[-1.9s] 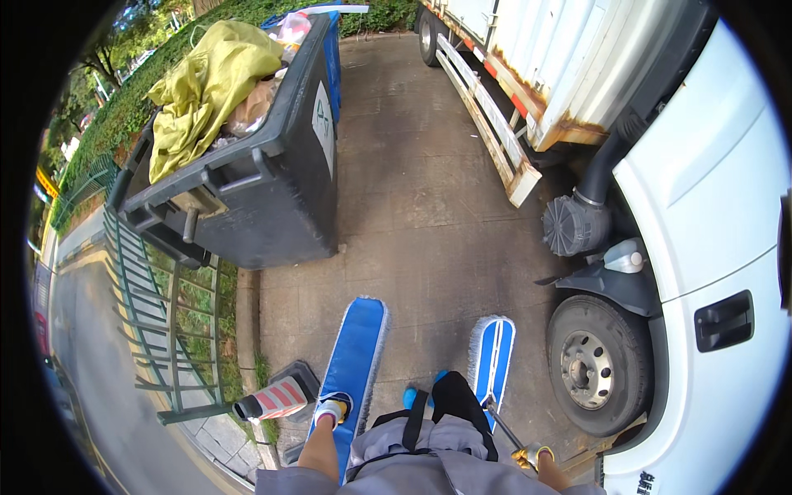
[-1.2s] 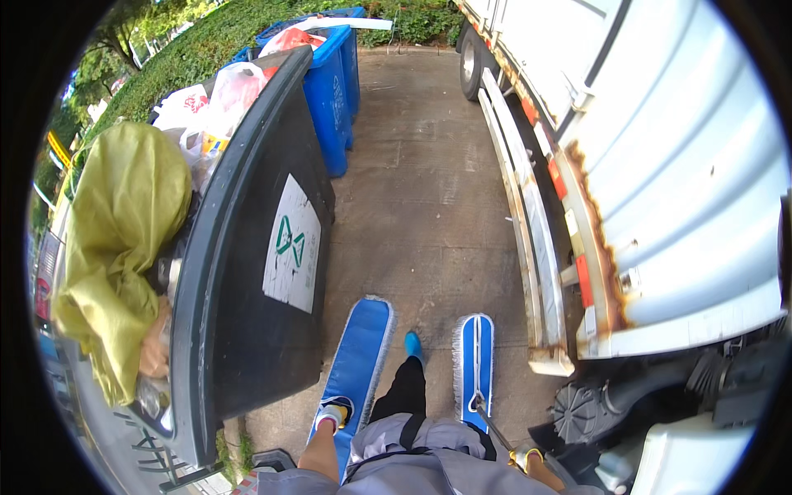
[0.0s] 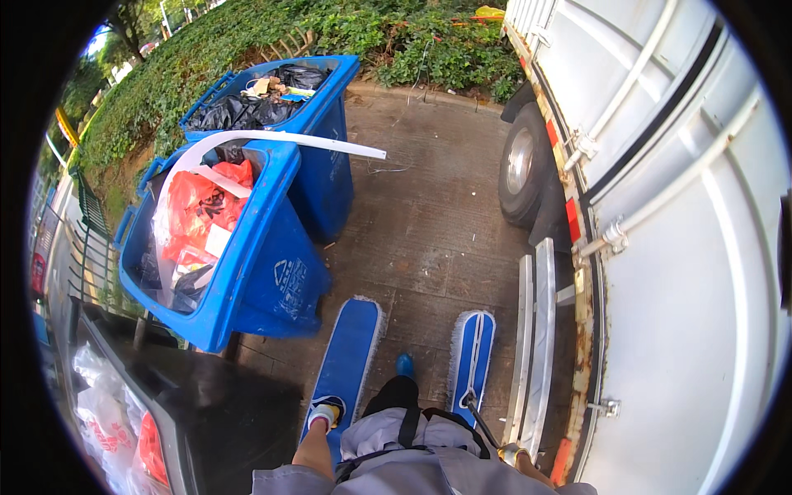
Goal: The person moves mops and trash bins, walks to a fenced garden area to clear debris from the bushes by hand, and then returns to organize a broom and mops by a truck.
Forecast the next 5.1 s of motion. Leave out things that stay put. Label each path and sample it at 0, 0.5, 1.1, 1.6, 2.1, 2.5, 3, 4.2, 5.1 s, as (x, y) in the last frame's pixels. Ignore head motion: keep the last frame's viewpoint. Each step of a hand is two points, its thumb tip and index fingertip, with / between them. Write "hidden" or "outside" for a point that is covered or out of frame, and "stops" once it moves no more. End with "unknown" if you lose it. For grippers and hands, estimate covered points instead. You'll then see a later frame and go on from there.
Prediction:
large blue mop head without handle: (338, 386) (351, 284) (385, 239) (380, 170) (376, 117) (368, 103) (370, 92) (373, 84) (343, 87)
blue flat mop with metal handle: (470, 386) (478, 287) (474, 189) (456, 130) (442, 105) (450, 99) (455, 114) (432, 113) (432, 113)
left hand: (337, 410)/(339, 419) (350, 305)/(349, 315) (393, 250)/(391, 262) (389, 178)/(385, 181) (380, 118)/(385, 125) (371, 105)/(375, 108) (372, 93)/(374, 93) (376, 81)/(377, 86) (346, 86)/(346, 92)
right hand: (499, 452)/(497, 454) (514, 322)/(513, 325) (505, 179)/(508, 180) (492, 115)/(496, 116) (478, 82)/(482, 84) (476, 69)/(480, 72) (472, 80)/(474, 82) (415, 54)/(417, 58) (420, 54)/(424, 57)

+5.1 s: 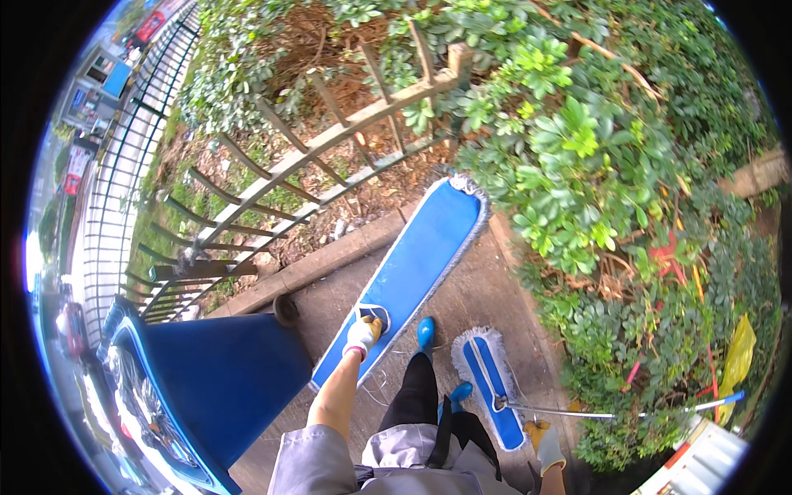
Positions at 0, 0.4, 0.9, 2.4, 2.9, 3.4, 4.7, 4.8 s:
large blue mop head without handle: (391, 295) (314, 235) (270, 226) (322, 223) stops
thin white plastic strapping: (381, 371) (381, 371) (381, 371) (464, 346) (355, 356) (361, 466) (202, 450) (181, 445)
left hand: (378, 321)/(373, 322) (328, 276)/(331, 278) (293, 227)/(298, 229) (491, 381)/(490, 372) (314, 434)/(329, 443) outside outside outside
right hand: (528, 427)/(527, 430) (521, 404)/(520, 407) (519, 398)/(520, 405) (516, 427)/(511, 426) (478, 358)/(496, 344) (322, 407)/(319, 425) (202, 437)/(210, 430) (141, 413)/(149, 408)

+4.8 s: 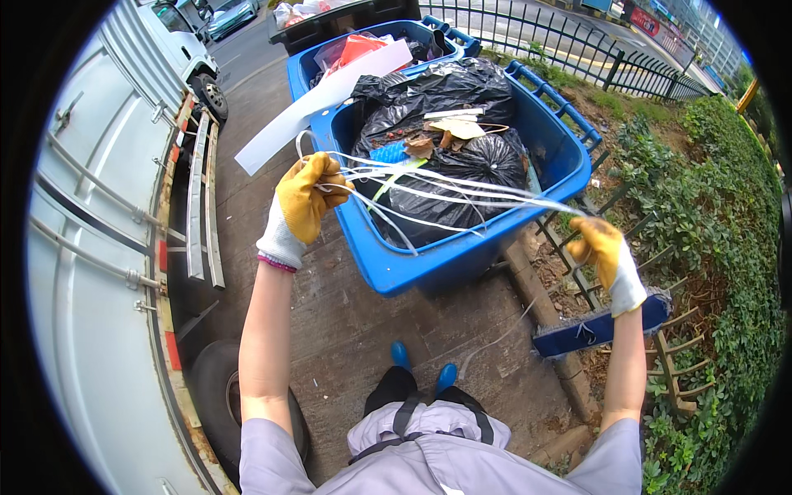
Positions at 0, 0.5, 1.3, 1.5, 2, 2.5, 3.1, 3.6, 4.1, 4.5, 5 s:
thin white plastic strapping: (427, 188) (433, 68) (429, 146) (429, 146) (429, 146) (429, 146) (429, 146) (429, 146) hidden hidden hidden
wide white plastic strip: (324, 97) (324, 97) (324, 97) (324, 97) (311, 108) (331, 58) (331, 80) (317, 75) (256, 45) hidden hidden
left hand: (319, 154)/(331, 166) (440, 95)/(434, 95) (337, 185)/(332, 163) (252, 230)/(274, 221) (251, 285)/(261, 286) (235, 263)/(245, 268) (238, 211)/(245, 217) (235, 174)/(241, 178) (236, 135)/(241, 140) (213, 133)/(215, 137) (217, 137)/(218, 139)
right hand: (589, 223)/(577, 226) (480, 40)/(487, 35) (497, 116)/(507, 107) (400, 103)/(403, 93) (326, 91)/(319, 82) (352, 52)/(362, 49) (331, 83)/(339, 84) (321, 84)/(329, 86) (260, 51)/(264, 49) (244, 88)/(247, 90) (276, 87)/(279, 89)

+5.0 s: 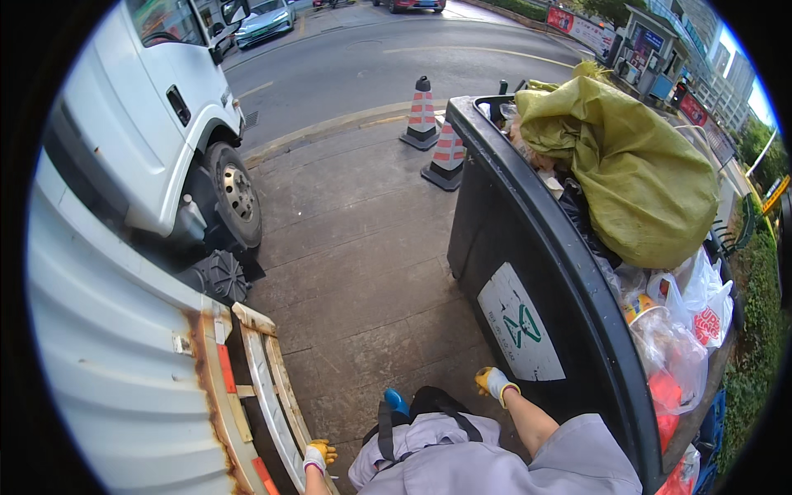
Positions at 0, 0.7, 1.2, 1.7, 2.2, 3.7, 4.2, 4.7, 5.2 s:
left hand: (324, 442)/(325, 439) (279, 265)/(284, 268) (301, 163)/(302, 163) (325, 110)/(325, 113) (347, 81)/(346, 83) (517, 75)/(516, 77) (570, 93)/(569, 94) (612, 119)/(611, 120) (645, 142)/(644, 144)
right hand: (474, 377)/(475, 376) (387, 203)/(384, 203) (430, 181)/(429, 185) (415, 123)/(414, 125) (430, 94)/(430, 96) (501, 103)/(499, 104) (565, 125)/(562, 127) (604, 144)/(603, 149) (639, 172)/(636, 172)

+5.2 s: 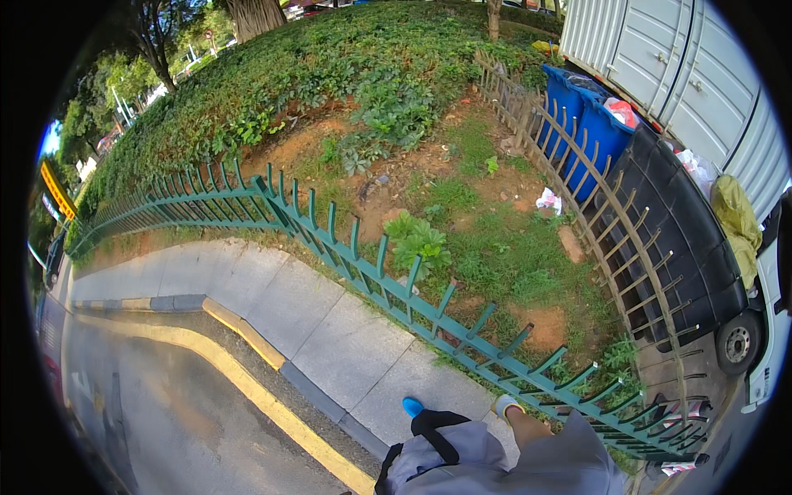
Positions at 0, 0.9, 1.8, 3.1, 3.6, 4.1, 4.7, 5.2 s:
left hand: (341, 486)/(344, 483) (233, 357)/(234, 360) (163, 288)/(166, 292) (115, 274)/(117, 276) (110, 275)/(112, 275) (95, 269)/(96, 270) (94, 273)/(96, 274) (83, 272)/(84, 273)
right hand: (497, 406)/(500, 407) (334, 274)/(338, 280) (213, 225)/(215, 225) (136, 233)/(136, 234) (114, 237)/(114, 238) (111, 241)/(112, 242) (96, 246)/(97, 246) (94, 253)/(95, 253)

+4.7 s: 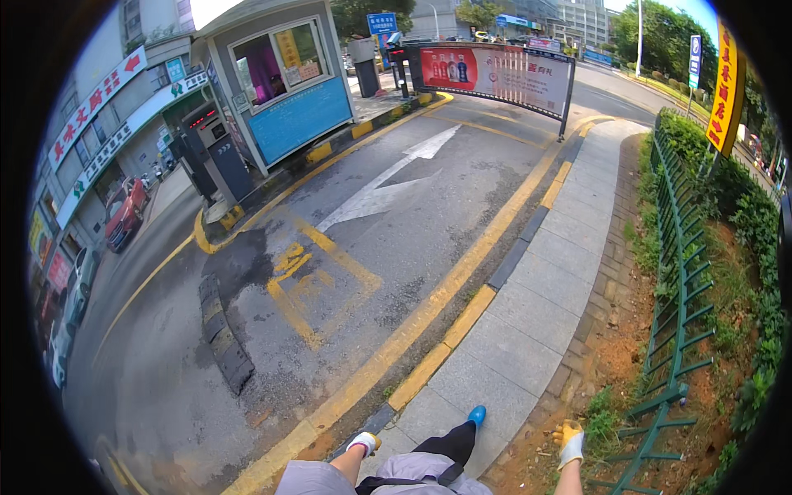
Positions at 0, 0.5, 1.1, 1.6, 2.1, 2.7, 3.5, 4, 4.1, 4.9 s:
left hand: (372, 448)/(371, 449) (493, 299)/(492, 303) (513, 312)/(512, 316) (542, 354)/(533, 374) (550, 278)/(548, 284) (544, 208)/(544, 214) (569, 160)/(568, 163) (586, 149)/(585, 153) (590, 145)/(589, 149) (606, 128)/(605, 129)
right hand: (557, 425)/(556, 426) (573, 361)/(571, 365) (577, 192)/(576, 196) (539, 221)/(539, 222) (592, 232)/(591, 233) (640, 235)/(638, 238) (632, 196)/(632, 198) (631, 163)/(631, 165) (638, 168)/(638, 170) (644, 141)/(644, 142)

